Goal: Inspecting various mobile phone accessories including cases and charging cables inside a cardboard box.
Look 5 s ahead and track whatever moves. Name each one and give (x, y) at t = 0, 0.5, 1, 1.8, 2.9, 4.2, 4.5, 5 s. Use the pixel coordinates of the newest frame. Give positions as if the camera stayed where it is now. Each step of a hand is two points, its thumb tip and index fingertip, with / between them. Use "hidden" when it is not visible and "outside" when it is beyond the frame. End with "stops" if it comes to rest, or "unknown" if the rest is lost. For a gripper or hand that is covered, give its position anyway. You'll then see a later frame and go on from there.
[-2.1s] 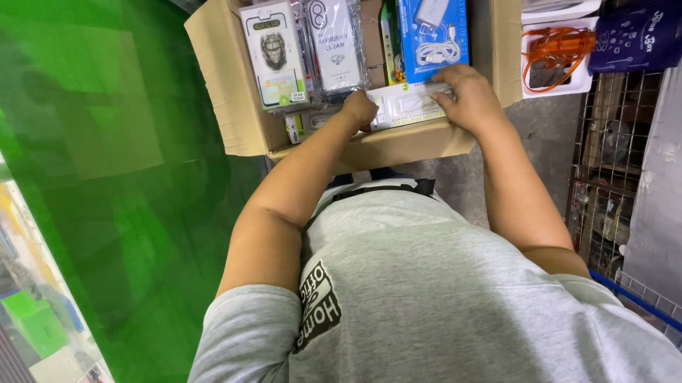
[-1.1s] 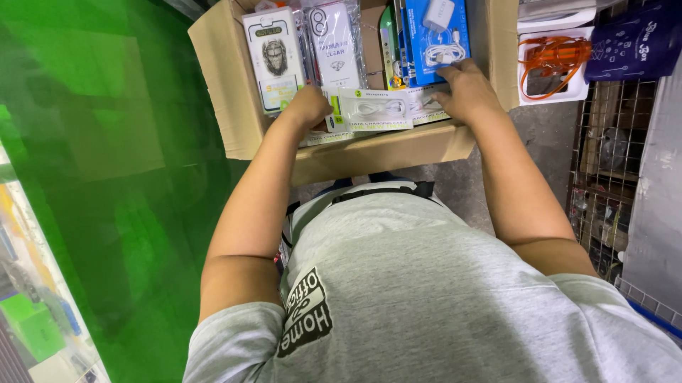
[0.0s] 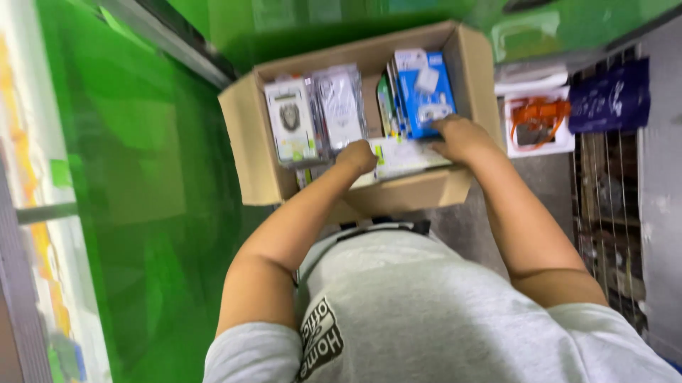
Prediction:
white and green packaged charging cable: (410, 155) (377, 191) stops
white and green cable backing card: hidden hidden outside (336, 112) (264, 146) stops
white cable in clear plastic blister: hidden hidden hidden (368, 122) (340, 101) (351, 112) (365, 115) (358, 110)
left hand: (374, 156)/(365, 153) outside outside (342, 131)/(339, 122) (330, 108)/(348, 86) (356, 141)/(335, 98) (368, 143)/(348, 102) (353, 133)/(338, 94)

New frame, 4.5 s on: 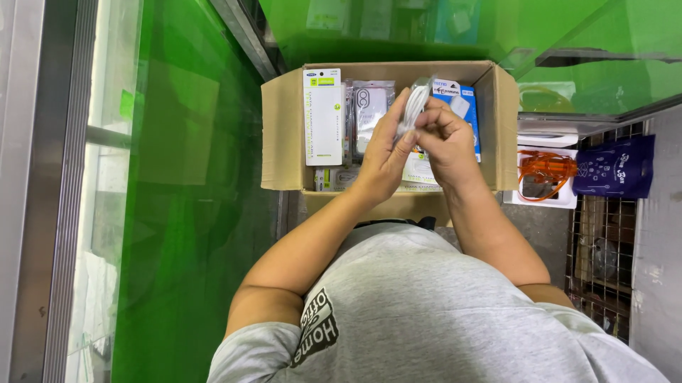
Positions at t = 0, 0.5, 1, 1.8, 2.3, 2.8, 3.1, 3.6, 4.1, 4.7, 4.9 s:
white and green cable backing card: (323, 117) (323, 117) (323, 117) (323, 117) (319, 109) (341, 70) (374, 112) (317, 84) (298, 80) (317, 95) (329, 96)
white cable in clear plastic blister: (413, 109) (408, 103) (387, 133) (379, 122) (412, 108) (415, 116) (416, 146) (409, 121) (405, 143) (398, 146) (395, 141)
left hand: (413, 133)/(402, 92) (400, 122)/(392, 86) (382, 125)/(388, 96) (380, 123)/(378, 111) (352, 160)/(320, 122) (311, 134)/(306, 108) (336, 133)/(345, 124) (319, 104)/(320, 81) (291, 95)/(305, 73) (309, 99)/(331, 85) (323, 102)/(343, 87)
right hand: (413, 134)/(416, 118) (412, 126)/(415, 115) (421, 133)/(415, 105) (401, 148)/(398, 130) (428, 131)/(433, 101) (434, 126)/(425, 120) (444, 113)/(427, 115) (423, 131)/(419, 120) (431, 165)/(427, 151) (422, 164)/(420, 152) (417, 157)/(424, 143)

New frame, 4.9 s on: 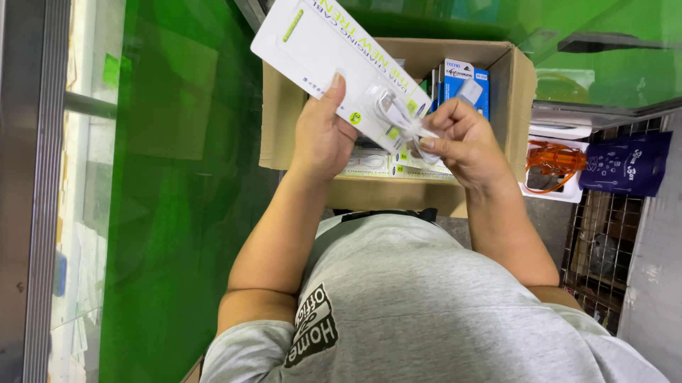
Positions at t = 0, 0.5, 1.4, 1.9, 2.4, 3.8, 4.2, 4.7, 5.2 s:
white and green cable backing card: (341, 70) (381, 84) (398, 97) (366, 87) (361, 143) (362, 158) (383, 156) stops
white cable in clear plastic blister: (406, 126) (423, 119) (404, 92) (370, 82) (368, 141) (366, 160) (383, 159) stops
left hand: (332, 78)/(355, 63) (353, 92)/(368, 80) (378, 125)/(370, 95) (369, 129)/(363, 113) (313, 147)/(310, 134) (352, 173)/(346, 165) (381, 122)/(383, 102) outside outside
right hand: (427, 144)/(436, 129) (444, 137)/(448, 96) (452, 94)/(450, 100) (390, 111)/(397, 92) (385, 160)/(373, 137) (404, 158)/(391, 148) (451, 109)/(441, 85) unknown

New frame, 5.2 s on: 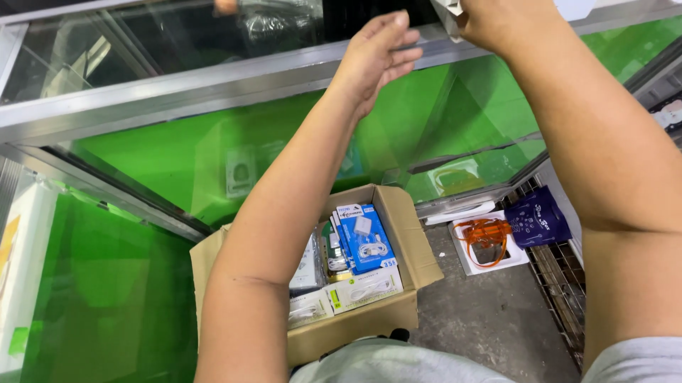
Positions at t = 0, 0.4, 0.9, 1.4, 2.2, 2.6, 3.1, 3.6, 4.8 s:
purple and white cable box: hidden (337, 112) (306, 228) (286, 265) (272, 286) (272, 286) (272, 286) (272, 286) (285, 240)
coiled black cable with orange tie: hidden (339, 85) (321, 223) (350, 239) (319, 262) (336, 266) (332, 269) (360, 275) (341, 250)
left hand: (397, 19)/(406, 19) (306, 94)/(330, 88) (333, 262)/(305, 221) (294, 279)/(266, 263) (310, 275)/(301, 245) (324, 277)/(315, 249) (329, 278)/(292, 247) (329, 291)/(306, 249) (323, 264)/(256, 247)

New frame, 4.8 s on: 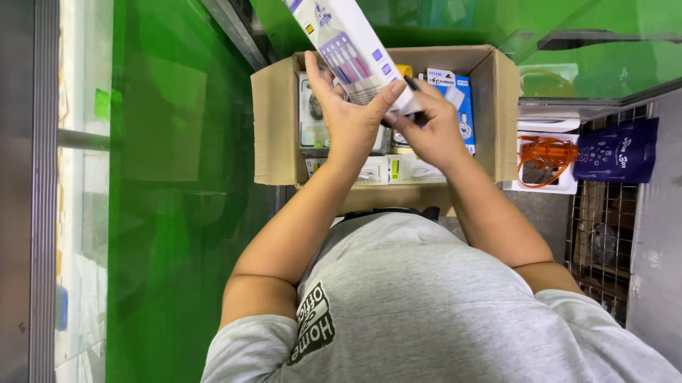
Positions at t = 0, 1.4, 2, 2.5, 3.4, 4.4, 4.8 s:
purple and white cable box: (350, 51) (353, 114) (357, 124) (348, 119) (337, 114) (387, 99) (393, 107)
coiled black cable with orange tie: (409, 87) (504, 55) (431, 80) (420, 105) (406, 107) (395, 123) (402, 132)
left hand: (395, 86)/(310, 54) (391, 134)/(391, 66) (405, 139)/(387, 63) (393, 134)/(368, 55) (382, 127)/(386, 68) (394, 129)/(383, 94) (400, 136)/(386, 107)
right hand: (388, 121)/(391, 105) (484, 86)/(493, 68) (430, 116)/(432, 79) (431, 134)/(435, 91) (406, 137)/(418, 97) (418, 125)/(413, 94) (423, 114)/(411, 96)

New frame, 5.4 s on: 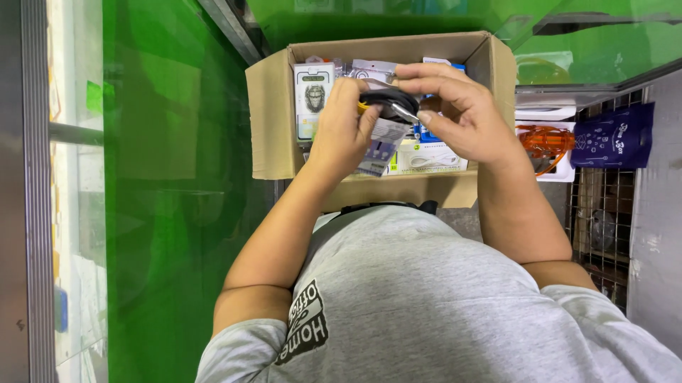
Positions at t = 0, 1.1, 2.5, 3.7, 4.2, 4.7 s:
purple and white cable box: (382, 136) (398, 124) (400, 130) (405, 110) (397, 109) (401, 116)
coiled black cable with orange tie: (388, 103) (384, 86) (379, 92) (357, 85) hidden hidden
left hand: (380, 110)/(370, 93) (379, 97)/(375, 63) (374, 102)/(372, 90) (359, 92)/(358, 77) (341, 89)/(338, 74) (345, 105)/(346, 95)
right hand: (422, 113)/(404, 91) (404, 115)/(414, 69) (403, 130)/(404, 88) (428, 134)/(448, 77) (421, 133)/(441, 79) (429, 132)/(442, 82)

